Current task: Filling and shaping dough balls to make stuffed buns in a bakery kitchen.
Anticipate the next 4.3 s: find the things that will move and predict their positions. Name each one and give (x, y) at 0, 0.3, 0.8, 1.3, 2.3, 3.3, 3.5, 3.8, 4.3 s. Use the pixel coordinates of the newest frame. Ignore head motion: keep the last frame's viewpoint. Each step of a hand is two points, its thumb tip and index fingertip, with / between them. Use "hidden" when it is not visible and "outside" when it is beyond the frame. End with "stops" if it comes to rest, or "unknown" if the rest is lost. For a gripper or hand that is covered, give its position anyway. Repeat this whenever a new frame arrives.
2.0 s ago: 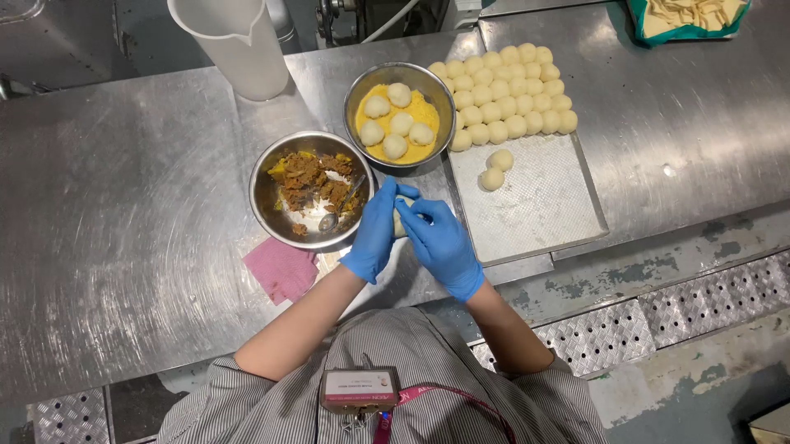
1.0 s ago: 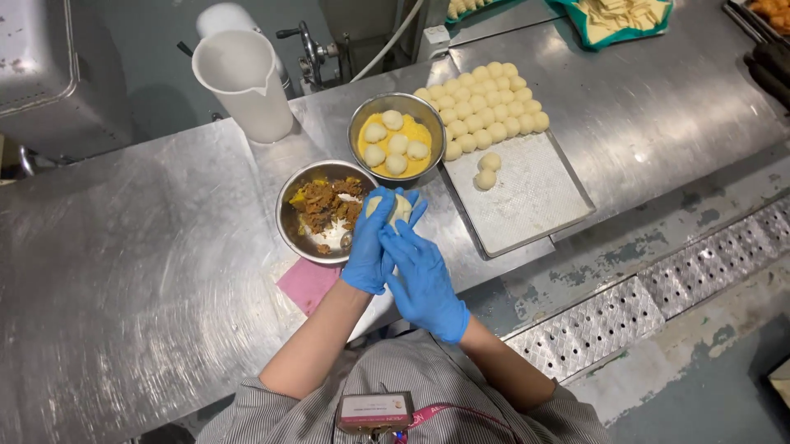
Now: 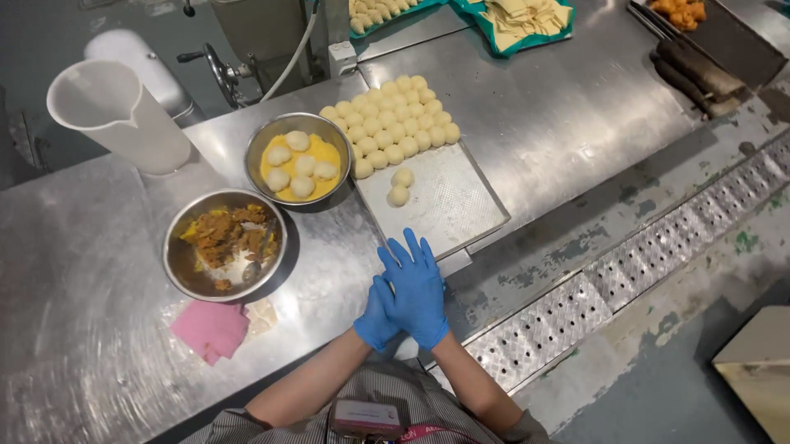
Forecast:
steel bowl of yellow crumbs: (299, 160) (299, 160) (299, 160) (286, 164) (318, 259) (316, 249) (317, 251) (316, 253) (322, 257)
filled dough ball: (373, 280) (403, 265) (322, 138) (327, 222) stops
filled dough ball: (298, 141) (298, 141) (298, 141) (298, 141) (308, 249) (336, 216) (342, 209) (352, 198) (392, 271)
filled dough ball: (279, 155) (279, 155) (279, 155) (279, 155) (279, 155) (279, 155) (279, 155) (279, 155) (289, 249)
left hand: (381, 271)/(408, 261) (386, 263)/(404, 260) (344, 164)/(341, 159) (307, 216)/(316, 217) (316, 311)/(288, 308) (294, 281)/(275, 261) (292, 278)/(273, 257) (283, 272)/(267, 249) (290, 269)/(287, 248)
right hand: (377, 280)/(381, 248) (408, 264)/(403, 239) (430, 276)/(432, 259) (378, 274)/(366, 250) (324, 261)/(313, 244) (313, 261)/(300, 239) (316, 260)/(306, 248) (356, 214)/(359, 193) (400, 276)/(397, 260)

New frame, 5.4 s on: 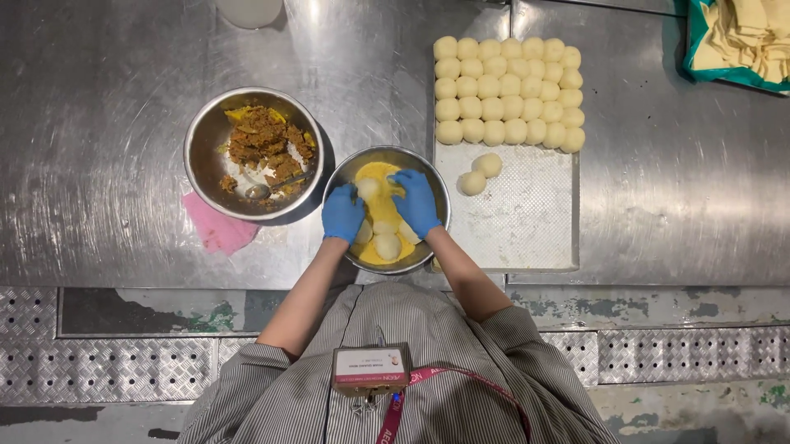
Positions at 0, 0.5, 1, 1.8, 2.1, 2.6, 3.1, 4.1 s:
filled dough ball: (397, 189) (396, 190) (411, 185) (474, 255) stops
filled dough ball: (368, 189) (366, 193) (366, 193) (378, 191) (378, 191) (372, 195) (417, 214) (498, 249)
filled dough ball: (363, 232) (363, 232) (363, 232) (363, 232) (363, 232) (363, 232) (370, 228) (402, 185)
left hand: (361, 200)/(356, 190) (358, 199)/(352, 184) (360, 201)/(353, 185) (375, 211)/(360, 191) (371, 213)/(356, 191) (354, 201)/(358, 186) (362, 239)/(363, 217) (381, 198)/(387, 172)
right hand: (391, 198)/(394, 177) (392, 203)/(395, 176) (405, 197)/(412, 177) (404, 207)/(415, 182) (384, 211)/(389, 203) (371, 204)/(375, 178) (383, 193)/(382, 171) (499, 253)/(500, 235)

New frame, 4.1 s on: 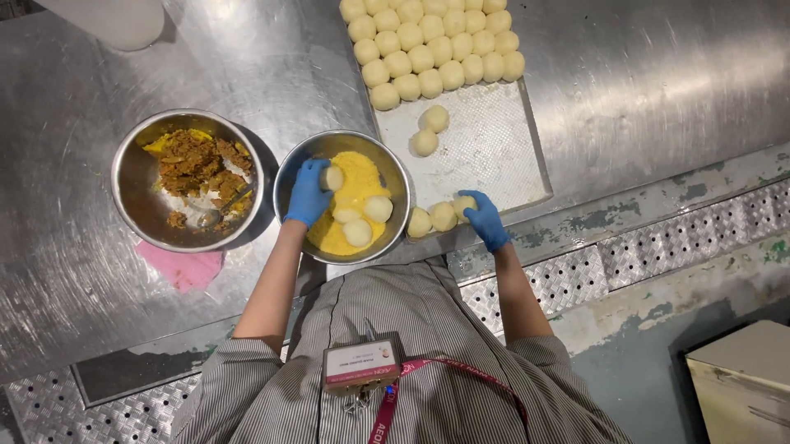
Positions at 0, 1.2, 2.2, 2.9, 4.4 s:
filled dough ball: (331, 178) hidden (333, 177) (486, 197) (481, 204)
left hand: (329, 190)/(326, 162) (330, 205)/(318, 194) (331, 195)/(315, 167) (327, 187)/(319, 165) (329, 231)/(320, 213)
right hand: (466, 211)/(463, 192) (344, 203)/(349, 188) (327, 187)/(326, 163) (477, 194)/(488, 184) (342, 229)/(341, 198)

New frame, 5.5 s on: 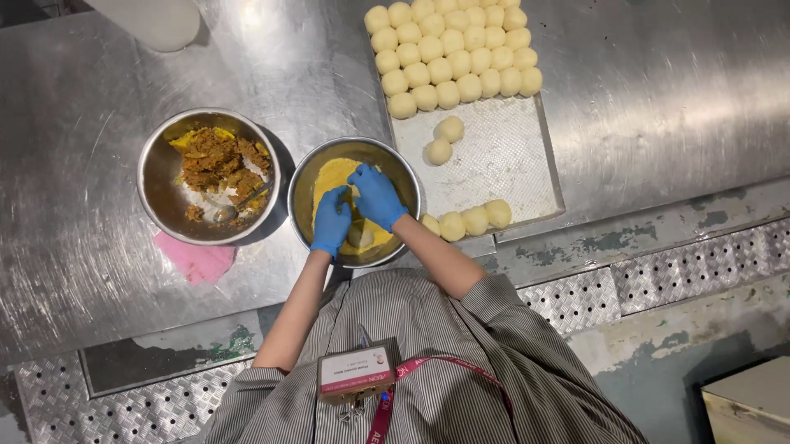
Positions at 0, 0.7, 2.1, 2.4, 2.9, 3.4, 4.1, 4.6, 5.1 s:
filled dough ball: (354, 191) (369, 172) (517, 204) stops
filled dough ball: (375, 229) (375, 229) (375, 229) (375, 229) (375, 229) (371, 221) (366, 213) (406, 187) (444, 161)
filled dough ball: (348, 203) (348, 203) (348, 203) (348, 203) (348, 191) (331, 197) (331, 199) (334, 201) (338, 202)
left hand: (345, 203)/(345, 187) (366, 234)/(365, 209) (347, 236)/(328, 214) (342, 219)/(332, 209) (357, 205)/(339, 177) (338, 204)/(319, 189) (357, 224)/(350, 214) (341, 213)/(334, 195) (338, 213)/(336, 194)
right hand: (359, 197)/(350, 182) (368, 183)/(363, 157) (414, 188)/(417, 168) (362, 220)/(364, 194) (364, 193)/(338, 161) (355, 230)/(350, 202) (380, 225)/(374, 204) (382, 210)/(374, 194) (433, 167)/(449, 148)

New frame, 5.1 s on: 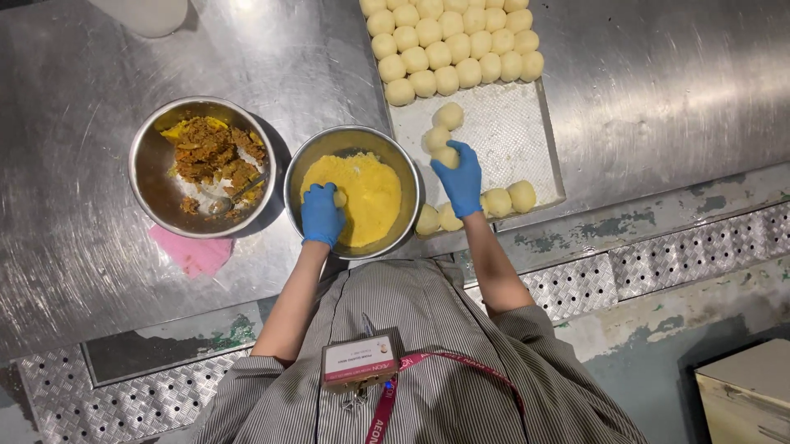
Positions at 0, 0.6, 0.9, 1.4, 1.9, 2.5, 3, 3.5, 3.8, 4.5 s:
steel bowl of yellow crumbs: (353, 192) (353, 192) (353, 192) (353, 192) (348, 190) (335, 127) (308, 104) (297, 96) (319, 96) (303, 84)
filled dough ball: (446, 158) (413, 196) stops
filled dough ball: (337, 197) (339, 196) (345, 193) (446, 170) (437, 194) stops
left hand: (337, 208)/(335, 190) (349, 201)/(336, 189) (356, 198)/(338, 180) (359, 242)/(349, 214) (383, 255)/(366, 211) (388, 179)/(379, 150) (384, 132)/(379, 107) (287, 158)/(303, 134) (326, 159)/(346, 150) (326, 190)/(334, 177)
right hand: (434, 162)/(450, 143) (438, 170)/(439, 156) (352, 218)/(339, 181) (437, 181)/(451, 154) (449, 190)/(453, 166) (492, 158)/(489, 162) (490, 171)/(487, 173) (322, 136)/(311, 106) (391, 131)/(394, 110) (439, 108)/(454, 98)

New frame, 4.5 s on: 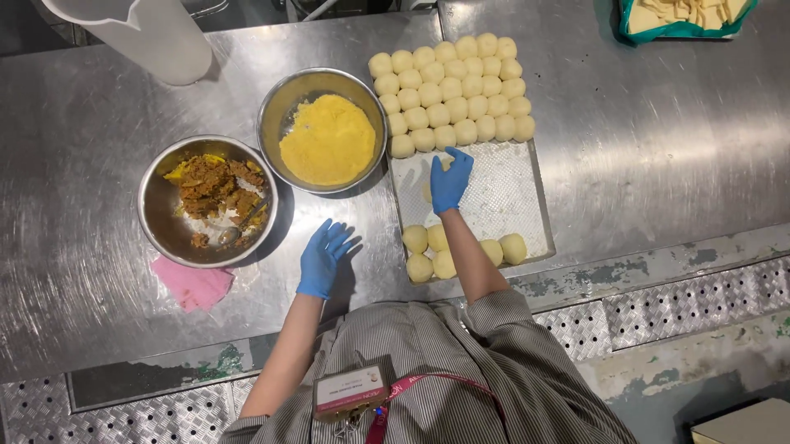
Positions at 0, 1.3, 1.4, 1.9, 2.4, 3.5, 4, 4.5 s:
plain dough ball: (446, 162) (415, 127) (442, 95) (449, 98) stops
plain dough ball: (428, 192) (389, 147) (411, 121) (444, 131) (345, 246) (347, 239) stops
left hand: (322, 230)/(332, 217) (310, 232)/(318, 224) (306, 233)/(315, 224) (277, 260)/(287, 250) (343, 245)/(344, 231) (344, 259)/(347, 230) (343, 243)/(338, 213) (349, 267)/(344, 237)
right hand: (433, 158)/(448, 149) (408, 135)/(427, 108) (431, 104)/(457, 74) (445, 123)/(449, 113) (342, 251)/(345, 228) (356, 255)/(354, 247) (352, 244)/(342, 226) (355, 268)/(351, 238)

